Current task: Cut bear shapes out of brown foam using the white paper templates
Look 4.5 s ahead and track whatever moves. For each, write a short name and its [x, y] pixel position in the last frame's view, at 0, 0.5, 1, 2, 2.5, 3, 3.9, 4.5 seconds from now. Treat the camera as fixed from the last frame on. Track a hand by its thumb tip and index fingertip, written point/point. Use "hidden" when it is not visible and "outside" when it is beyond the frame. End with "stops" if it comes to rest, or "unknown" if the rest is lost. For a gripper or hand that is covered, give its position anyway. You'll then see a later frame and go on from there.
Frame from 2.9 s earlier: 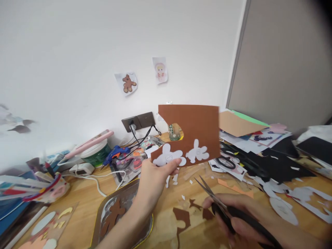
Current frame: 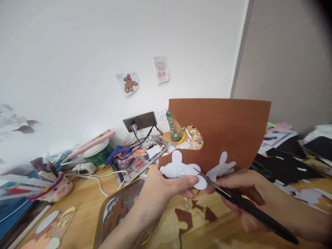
black-handled scissors: [236, 199] [239, 201] [235, 200] [231, 201] [228, 203] [218, 193] [217, 194] [215, 194]
large brown foam sheet: [218, 135] [222, 137] [217, 136] [218, 139] [213, 141] [196, 137] [176, 147] [177, 146]
white bear template on brown foam piece: [181, 170] [181, 172] [181, 173] [182, 172] [181, 173] [180, 170] [187, 185] [184, 186]
left hand: [200, 178]/[194, 174] [202, 182]/[195, 182] [200, 185]/[195, 178] [200, 186]/[196, 174] [199, 188]/[194, 177] [198, 173]/[190, 167] [201, 181]/[195, 176] [193, 174]/[189, 171]
right hand: [230, 227]/[212, 204] [240, 238]/[232, 220] [237, 236]/[224, 199] [231, 236]/[226, 201] [225, 235]/[222, 202] [213, 203]/[210, 192] [209, 206]/[211, 189] [221, 202]/[213, 204]

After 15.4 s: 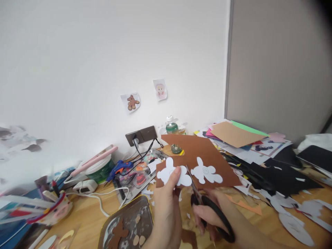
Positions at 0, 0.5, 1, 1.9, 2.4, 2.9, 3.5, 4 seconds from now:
black-handled scissors: [200, 198] [210, 201] [204, 204] [208, 201] [209, 202] [210, 206] [208, 197] [208, 195]
large brown foam sheet: [200, 155] [198, 145] [197, 150] [197, 141] [194, 138] [205, 143] [203, 136] [200, 137]
white bear template on brown foam piece: [173, 174] [171, 165] [170, 165] [172, 175] [176, 175] [174, 173] [178, 176] [178, 177]
left hand: [178, 164]/[170, 157] [182, 160]/[179, 158] [179, 162]/[176, 160] [180, 167]/[172, 163] [180, 170]/[173, 164] [179, 168]/[172, 156] stops
right hand: [189, 213]/[189, 208] [205, 208]/[197, 202] [193, 215]/[197, 203] [196, 218]/[202, 198] [196, 219]/[199, 198] [196, 227]/[193, 203] [195, 214]/[201, 193] [193, 207]/[201, 192]

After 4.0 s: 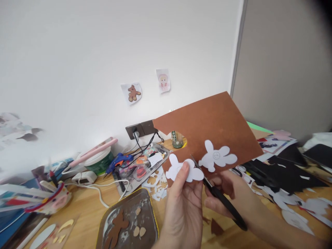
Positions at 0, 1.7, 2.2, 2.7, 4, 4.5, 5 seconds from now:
black-handled scissors: [214, 190] [216, 184] [212, 191] [215, 187] [226, 168] [214, 166] [216, 171]
large brown foam sheet: [207, 130] [200, 140] [197, 137] [215, 132] [199, 155] stops
white bear template on brown foam piece: [183, 171] [176, 165] [175, 161] [189, 170] [186, 177] [188, 176] [198, 195]
left hand: [186, 163]/[176, 152] [184, 159]/[177, 151] [188, 156]/[178, 151] [195, 165]/[187, 158] [188, 172]/[190, 173] [170, 165]/[186, 173] [199, 181]/[194, 185]
right hand: [198, 202]/[206, 187] [211, 188]/[220, 218] [208, 192]/[201, 194] [207, 194]/[207, 182] [207, 173]/[216, 160] [197, 171]/[199, 157] [202, 180]/[200, 165]

